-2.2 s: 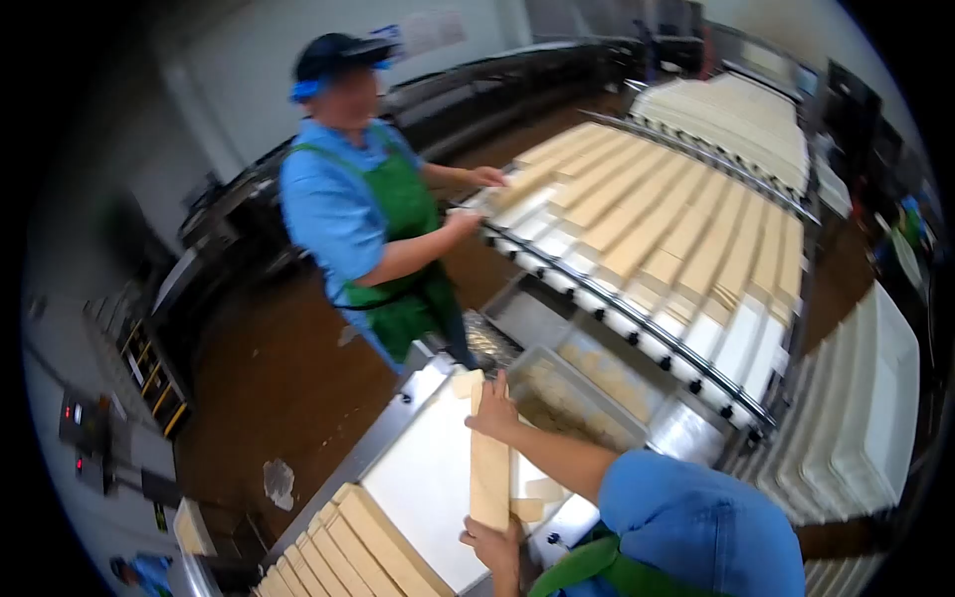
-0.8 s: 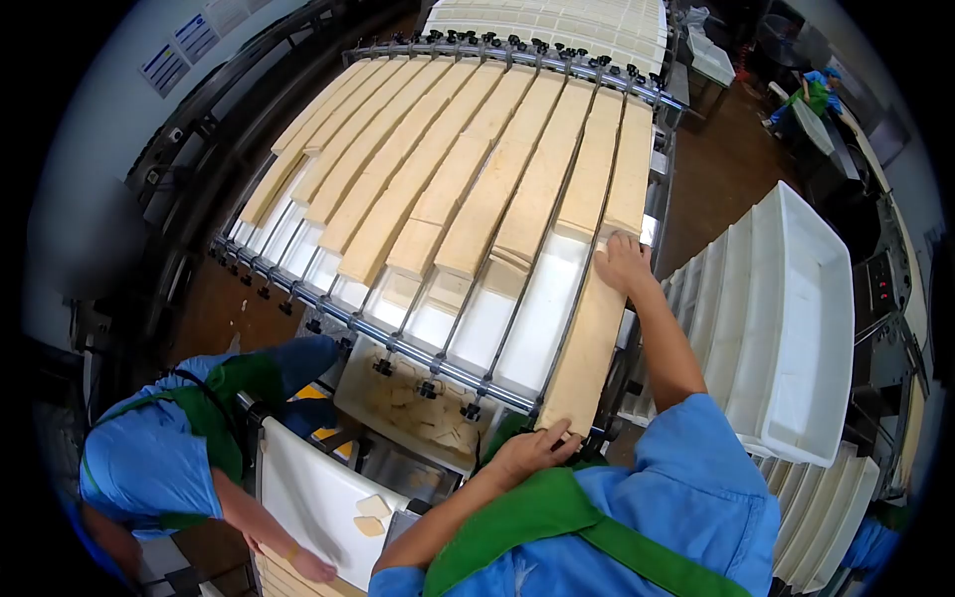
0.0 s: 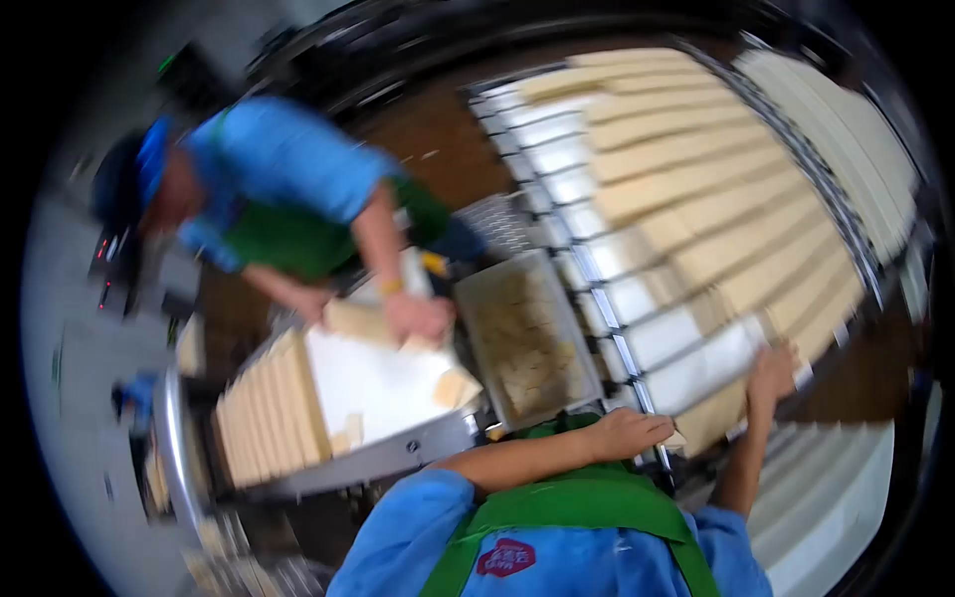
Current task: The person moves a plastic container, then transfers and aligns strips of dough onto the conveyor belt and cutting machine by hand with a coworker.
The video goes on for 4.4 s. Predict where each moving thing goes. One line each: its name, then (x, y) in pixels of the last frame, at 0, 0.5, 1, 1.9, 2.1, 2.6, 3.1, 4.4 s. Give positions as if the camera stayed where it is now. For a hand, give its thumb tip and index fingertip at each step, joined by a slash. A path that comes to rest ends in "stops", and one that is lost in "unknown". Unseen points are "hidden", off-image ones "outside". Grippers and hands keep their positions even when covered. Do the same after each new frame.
long stack of dough sheets: (724, 410) (738, 389) stops
long stack of dough sheets: (303, 396) (303, 396) (305, 393) (320, 383) (368, 353) (569, 356) (706, 368) (752, 335)
left hand: (650, 437)/(660, 430) (431, 402)/(412, 389) (340, 445)/(315, 452) (348, 434)/(322, 428) (372, 421)/(349, 405) (495, 406)/(481, 363) (644, 426)/(657, 385) (322, 459)/(318, 457)
right hand: (762, 348)/(788, 343) (549, 325)/(554, 299) (377, 351)/(385, 351) (307, 343)/(318, 312) (362, 312)/(386, 280) (642, 319)/(681, 322) (746, 323)/(769, 327) (413, 349)/(413, 344)

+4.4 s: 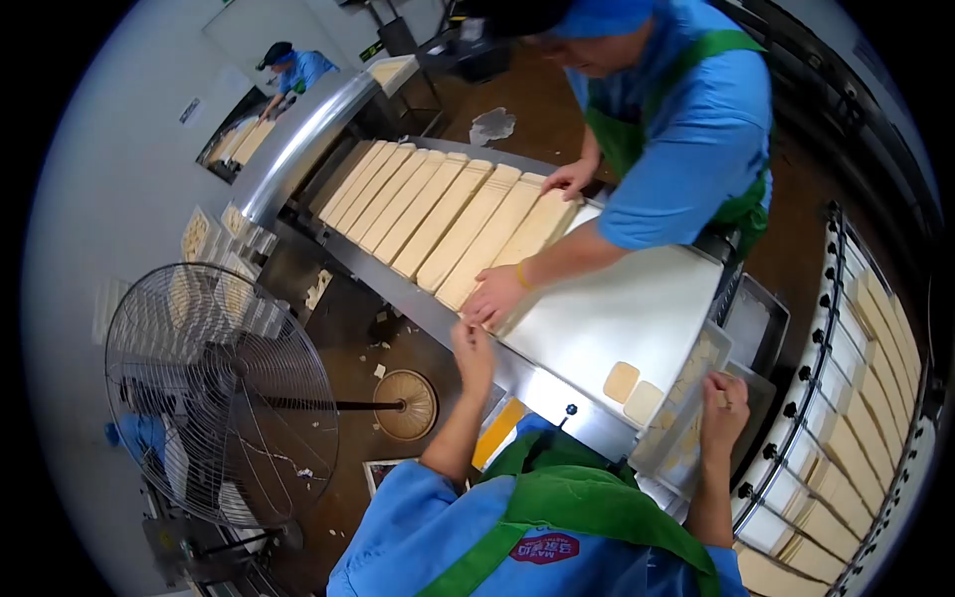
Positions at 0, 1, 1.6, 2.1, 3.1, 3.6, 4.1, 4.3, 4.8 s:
long stack of dough sheets: (492, 239) (503, 237) (628, 314) (751, 486) (775, 548) (783, 560) stops
left hand: (482, 328)/(477, 321) (487, 300)/(457, 274) (565, 360)/(557, 316) (697, 476)/(737, 449) (741, 536)/(767, 528) (690, 455)/(715, 440) (631, 433)/(642, 428) (622, 429)/(631, 426) (633, 446)/(642, 443)
right hand: (708, 384)/(711, 380) (509, 193)/(534, 177) (665, 284)/(706, 292) (790, 506)/(789, 527) (788, 538)/(801, 543) (743, 529)/(747, 532) stops

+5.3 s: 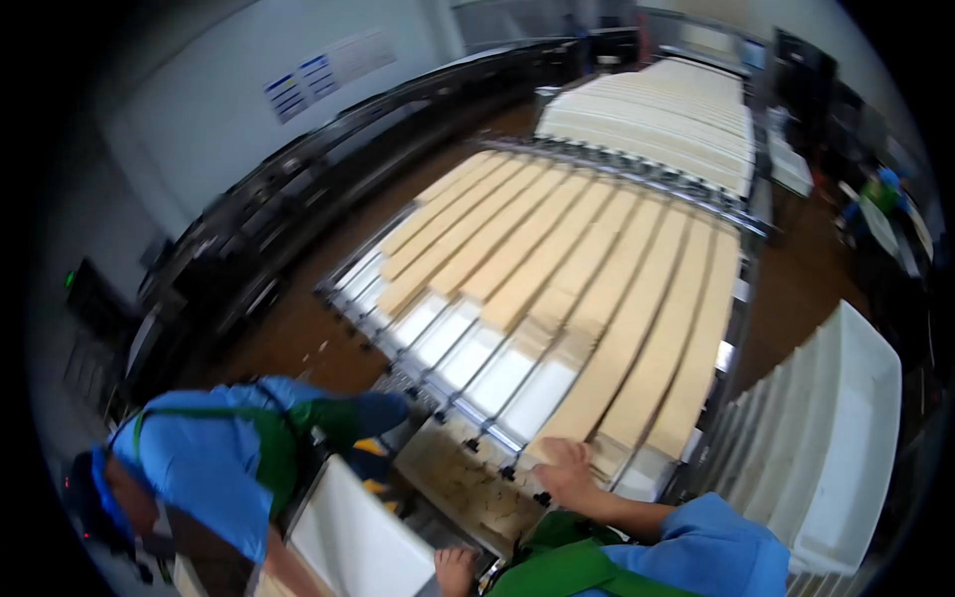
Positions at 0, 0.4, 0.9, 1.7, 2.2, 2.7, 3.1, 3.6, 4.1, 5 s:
long stack of dough sheets: (579, 400) (598, 387) (607, 364) (620, 347) stops
long stack of dough sheets: hidden outside outside outside outside (303, 590) (324, 577) (391, 513) (502, 427) (540, 391)
left hand: (472, 559)/(470, 554) (478, 551)/(477, 549) (476, 551)/(475, 553) (409, 594)/(400, 595) outside outside outside (394, 565)/(357, 554) (476, 499)/(447, 464) (513, 451)/(491, 423)
right hand: (541, 477)/(539, 472) (549, 463)/(541, 455) (541, 458)/(527, 452) (550, 441)/(546, 438) (370, 553)/(359, 548) (277, 573)/(271, 553) (299, 552)/(299, 526) (398, 474)/(428, 444) (553, 347)/(570, 348) (552, 361)/(567, 337)

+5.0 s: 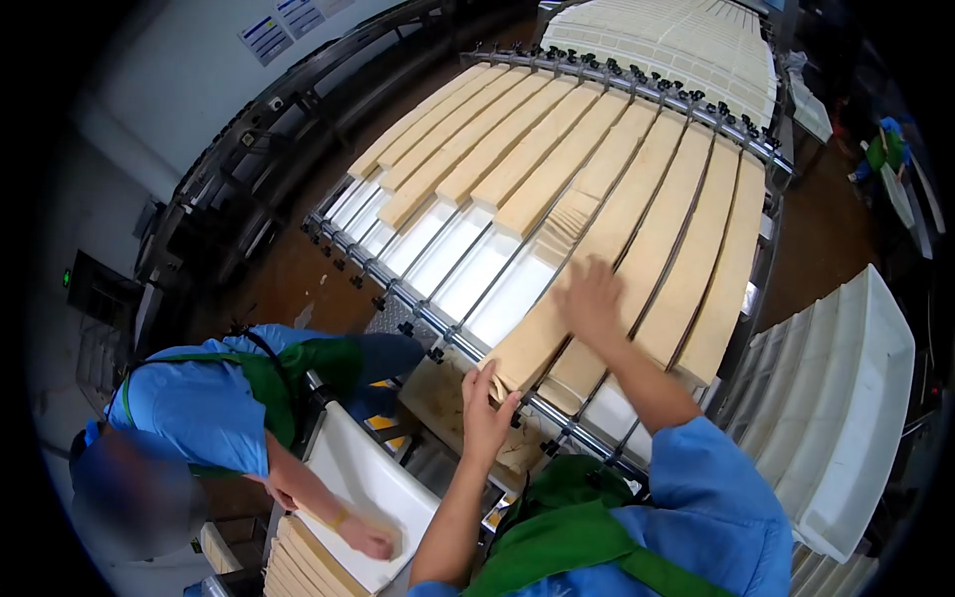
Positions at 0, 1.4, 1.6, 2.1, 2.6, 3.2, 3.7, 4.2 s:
long stack of dough sheets: (543, 328) (557, 314) (571, 300) (547, 316) (549, 311) (560, 293) (558, 292) (553, 304)
left hand: (514, 397)/(488, 366) (477, 494)/(473, 488) (478, 493)/(474, 490) (484, 568)/(479, 558) outside outside outside/(474, 591) outside
right hand: (557, 293)/(574, 265) (518, 382)/(510, 376) (513, 378)/(506, 371) (515, 377)/(508, 370) (518, 372)/(511, 364) (533, 359)/(524, 351) (524, 366)/(515, 354) (400, 538)/(393, 536)

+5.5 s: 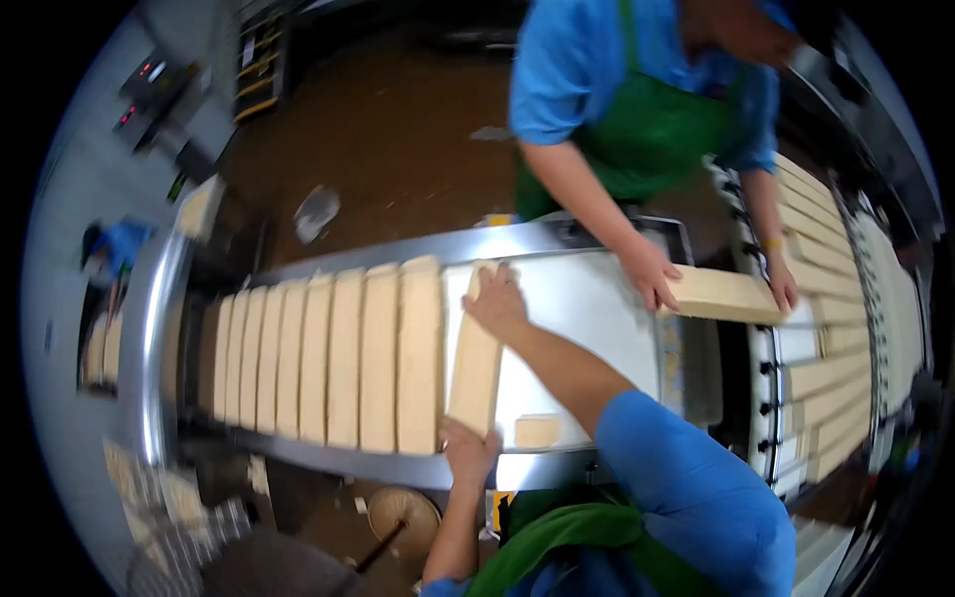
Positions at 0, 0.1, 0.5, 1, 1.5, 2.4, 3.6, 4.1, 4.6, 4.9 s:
long stack of dough sheets: (477, 355) (503, 355) (597, 352) (793, 360) (810, 344) (824, 346) stops
long stack of dough sheets: (419, 355) (419, 355) (419, 355) (419, 355) (419, 355) (419, 355) (419, 355) (487, 349) (507, 354) (533, 362)
left hand: (492, 432)/(443, 419) (501, 434)/(454, 414) (563, 423)/(528, 395) (741, 386)/(751, 346) (787, 365)/(796, 335) (794, 365)/(801, 340) (741, 387)/(742, 361) (531, 448)/(491, 450) (534, 445)/(491, 435) (546, 441)/(507, 427)
right hand: (468, 299)/(488, 273) (502, 300)/(525, 274) (594, 313)/(622, 291) (805, 344)/(813, 351) (821, 334)/(818, 341) (830, 335)/(836, 336) (820, 327)/(828, 324) (652, 354)/(657, 326) (493, 291)/(506, 258) (541, 295)/(566, 268)

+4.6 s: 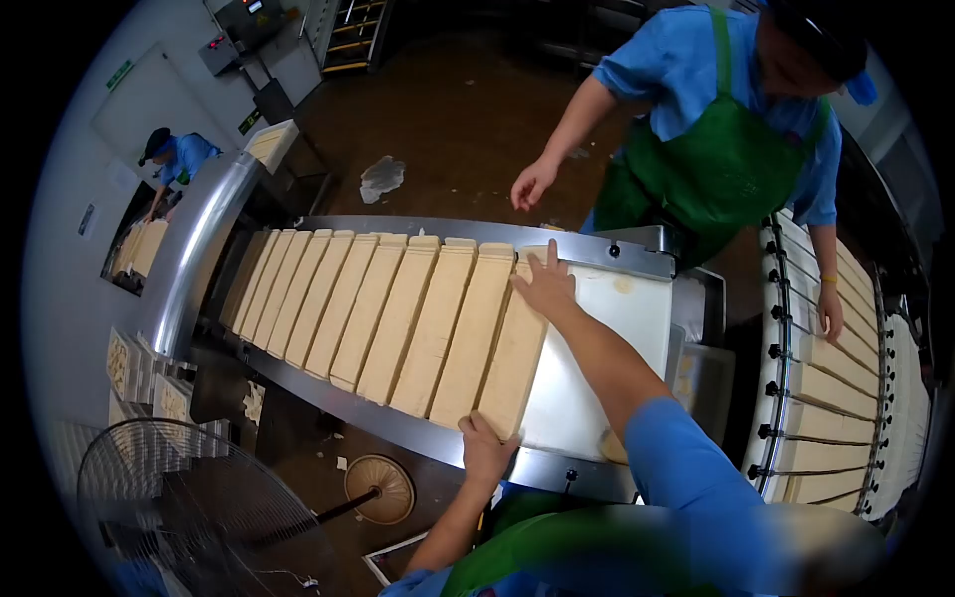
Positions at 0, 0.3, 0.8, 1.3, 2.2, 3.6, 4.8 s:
long stack of dough sheets: (516, 346) (540, 357) (740, 444) (780, 569) (788, 571) (796, 550) (796, 550)
left hand: (515, 436)/(477, 414) (526, 436)/(494, 410) (656, 463)/(673, 426) (708, 574)/(726, 590) (723, 566)/(733, 572) (652, 440)/(644, 418) (455, 418)/(431, 401)
right hand: (517, 281)/(538, 254) (560, 296)/(591, 279) (769, 429)/(782, 437) (789, 546)/(788, 553) (792, 544)/(800, 547) (742, 511)/(747, 504) (474, 477)/(466, 472)

